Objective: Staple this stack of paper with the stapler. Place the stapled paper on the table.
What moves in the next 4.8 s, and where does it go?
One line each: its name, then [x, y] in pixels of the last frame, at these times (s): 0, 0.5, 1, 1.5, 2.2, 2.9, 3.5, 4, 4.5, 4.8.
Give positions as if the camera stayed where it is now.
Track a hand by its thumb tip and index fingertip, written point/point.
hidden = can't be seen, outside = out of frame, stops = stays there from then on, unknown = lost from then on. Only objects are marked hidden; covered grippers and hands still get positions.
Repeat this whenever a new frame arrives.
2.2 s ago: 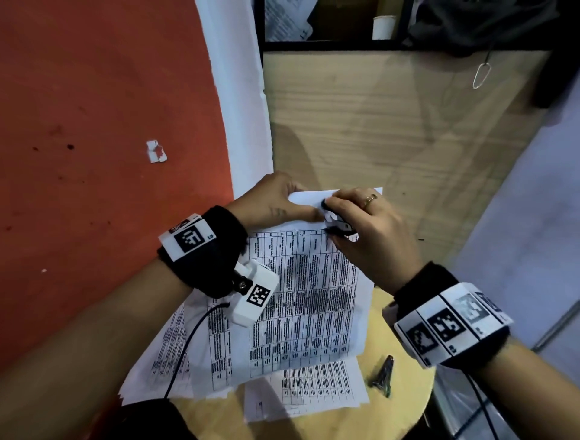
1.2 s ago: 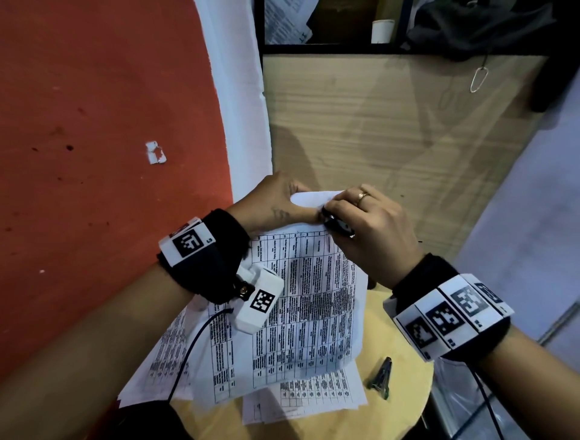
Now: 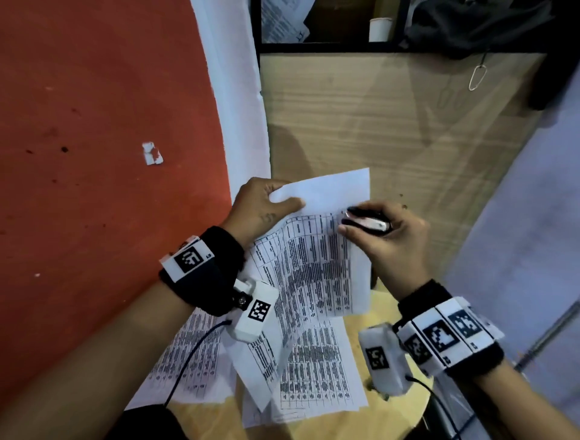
small black stapler: [367, 221] [357, 244] [356, 243] [352, 233] [331, 367] [331, 380] [331, 380] [352, 324] [368, 268] [388, 249]
stack of printed sheets: [304, 277] [291, 273] [293, 277] [300, 238] [197, 332] [195, 341] stops
stack of printed sheets: [313, 372] [313, 372] [313, 372] [313, 372] [313, 372] [313, 372] [302, 313] [314, 309] [319, 269] [330, 256]
left hand: [308, 201]/[304, 202] [296, 209]/[301, 198] [275, 223]/[272, 204] [268, 245]/[255, 224] [163, 317]/[159, 309] [246, 296]/[246, 305] [284, 328]/[266, 334] [287, 314]/[286, 301] [282, 267]/[272, 264] [287, 226]/[250, 186]
right hand: [338, 225]/[352, 209] [361, 260]/[345, 236] [368, 264]/[348, 234] [362, 249]/[351, 228] [315, 358]/[329, 378] [326, 364]/[334, 377] [325, 364]/[331, 378] [345, 326]/[350, 318] [367, 275]/[368, 262] [383, 264]/[387, 245]

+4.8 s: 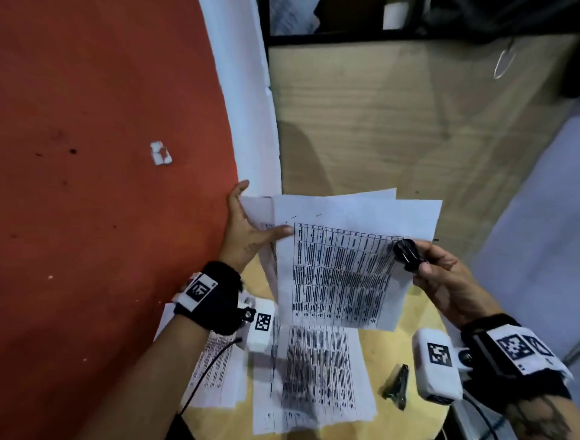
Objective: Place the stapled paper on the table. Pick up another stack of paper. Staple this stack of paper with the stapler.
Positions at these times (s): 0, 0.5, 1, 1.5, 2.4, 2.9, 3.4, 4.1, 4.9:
small black stapler: [408, 254] [442, 226] [338, 211] [330, 214] [325, 218] [341, 207] [356, 203] [317, 215] [340, 208]
stack of printed sheets: [344, 265] [346, 255] [331, 270] [329, 287] [319, 304] [323, 293] [321, 280] [306, 285] [309, 272]
left hand: [297, 229]/[258, 187] [296, 202]/[297, 187] [321, 196]/[316, 191] [327, 199]/[301, 217] [317, 209]/[314, 221] [313, 204]/[309, 201] [310, 199]/[305, 198] [305, 207]/[295, 226] [292, 210]/[280, 228]
right hand: [402, 269]/[407, 250] [435, 229]/[451, 219] [328, 227]/[326, 193] [329, 223]/[321, 202] [327, 230]/[323, 213] [316, 225]/[328, 189] [328, 184]/[347, 201] [295, 211]/[311, 189] [330, 216]/[334, 189]

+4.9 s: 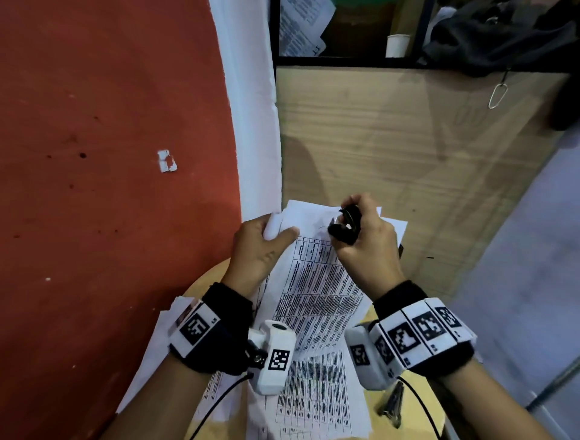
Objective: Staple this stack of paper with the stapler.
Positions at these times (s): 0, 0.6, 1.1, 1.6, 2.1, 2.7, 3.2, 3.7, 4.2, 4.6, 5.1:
small black stapler: [346, 225] [338, 210] [336, 219] [351, 216] [375, 208] [397, 196] [398, 192] [375, 225] [360, 229] [358, 229] [353, 228]
stack of printed sheets: [319, 286] [319, 296] [318, 300] [320, 290] [346, 285] [347, 279] [346, 282] [343, 302] [332, 307] [331, 303] [330, 312]
left hand: [302, 224]/[289, 241] [274, 197]/[308, 218] [304, 244]/[318, 240] [311, 257]/[297, 255] [301, 201]/[324, 218] [336, 217]/[318, 174] [357, 229]/[353, 217] [355, 220]/[334, 210] [356, 224]/[334, 214] [356, 224]/[337, 216] [347, 224]/[324, 222]
right hand: [336, 231]/[341, 206] [315, 218]/[327, 193] [312, 236]/[326, 200] [324, 235]/[341, 202] [351, 227]/[365, 194] [363, 221]/[386, 187] [354, 214]/[384, 178] [354, 243]/[360, 199] [356, 237]/[348, 216] [352, 239]/[347, 218] [351, 237]/[344, 221]

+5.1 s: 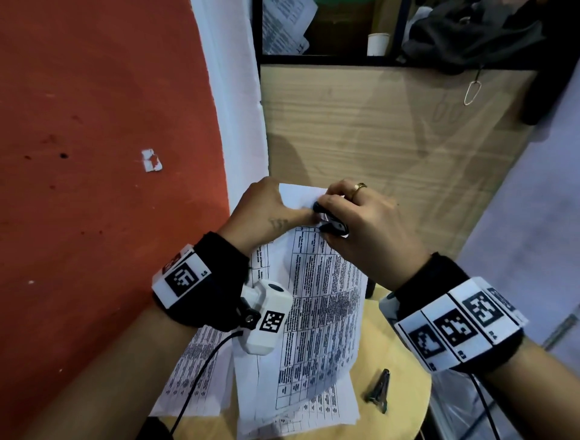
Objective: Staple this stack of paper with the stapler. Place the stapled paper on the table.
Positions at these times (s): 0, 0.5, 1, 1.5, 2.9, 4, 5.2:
small black stapler: [331, 220] [331, 219] [333, 217] [331, 218] [339, 218] [333, 248] [321, 317]
stack of printed sheets: [310, 299] [305, 295] [299, 295] [302, 296] [316, 290] [273, 263] [193, 304]
left hand: [325, 215]/[304, 215] [323, 211]/[302, 211] [322, 225]/[313, 210] [314, 234]/[317, 213] [316, 212]/[315, 209] [260, 210]/[261, 202] [157, 292]/[155, 286]
right hand: [329, 228]/[323, 213] [328, 227]/[324, 210] [327, 228]/[320, 206] [321, 232]/[311, 208] [314, 229]/[317, 204] [328, 265]/[323, 241] [315, 314]/[314, 316]

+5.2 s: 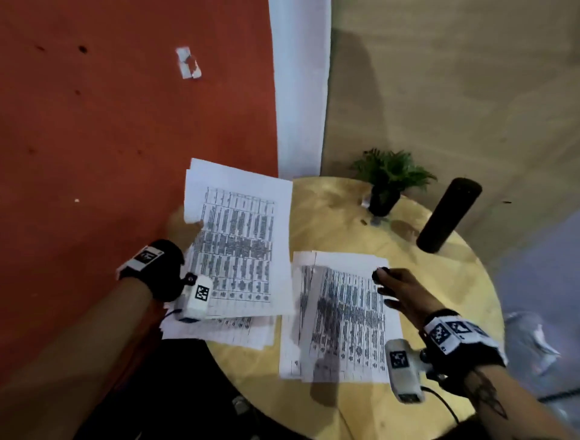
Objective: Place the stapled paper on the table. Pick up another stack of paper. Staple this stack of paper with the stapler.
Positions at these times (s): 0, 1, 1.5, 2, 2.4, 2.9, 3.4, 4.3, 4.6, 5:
small black stapler: [382, 275] [372, 320] [370, 320] [371, 321] [411, 272] [449, 238] [531, 219] [468, 174] [450, 174] [445, 173]
stack of printed sheets: [237, 241] [226, 296] stops
stack of printed sheets: [343, 319] [343, 319] [343, 319] [347, 316] [358, 294] [380, 263] [409, 240] [391, 260] [384, 267] [384, 270]
left hand: [200, 224]/[198, 218] [305, 263]/[296, 256] [331, 282]/[310, 277] [325, 285]/[321, 284] [326, 272]/[328, 261] [338, 225]/[307, 203] [387, 191]/[374, 138] [416, 162]/[407, 141] [429, 159]/[414, 133] [431, 165]/[424, 135]
right hand: [376, 271]/[373, 272] [365, 309]/[373, 319] [366, 310]/[374, 319] [365, 310]/[374, 319] [416, 276]/[411, 269] [472, 257]/[447, 225] [522, 258]/[546, 206] [423, 192]/[438, 131] [423, 190]/[426, 134] [422, 188]/[425, 141]

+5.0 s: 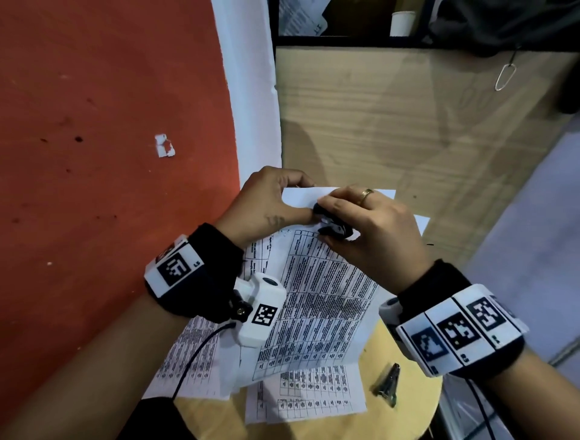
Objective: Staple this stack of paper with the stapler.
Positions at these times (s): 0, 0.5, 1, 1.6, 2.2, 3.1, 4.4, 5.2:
small black stapler: [333, 222] [331, 221] [331, 220] [332, 214] [332, 218] [346, 201] [334, 206] [343, 188]
stack of printed sheets: [313, 290] [311, 298] [307, 295] [309, 294] [298, 293] [302, 288] [301, 281] [298, 263]
left hand: [324, 218]/[320, 201] [330, 213]/[321, 199] [326, 219]/[316, 204] [312, 210]/[311, 198] [312, 212]/[313, 200] [312, 205]/[309, 198] [315, 205]/[307, 199] [295, 218]/[290, 206]
right hand: [322, 232]/[319, 204] [321, 229]/[322, 209] [317, 229]/[319, 206] [310, 229]/[317, 195] [312, 224]/[316, 203] [317, 210]/[344, 191] [317, 218]/[332, 186] [324, 204]/[332, 172]

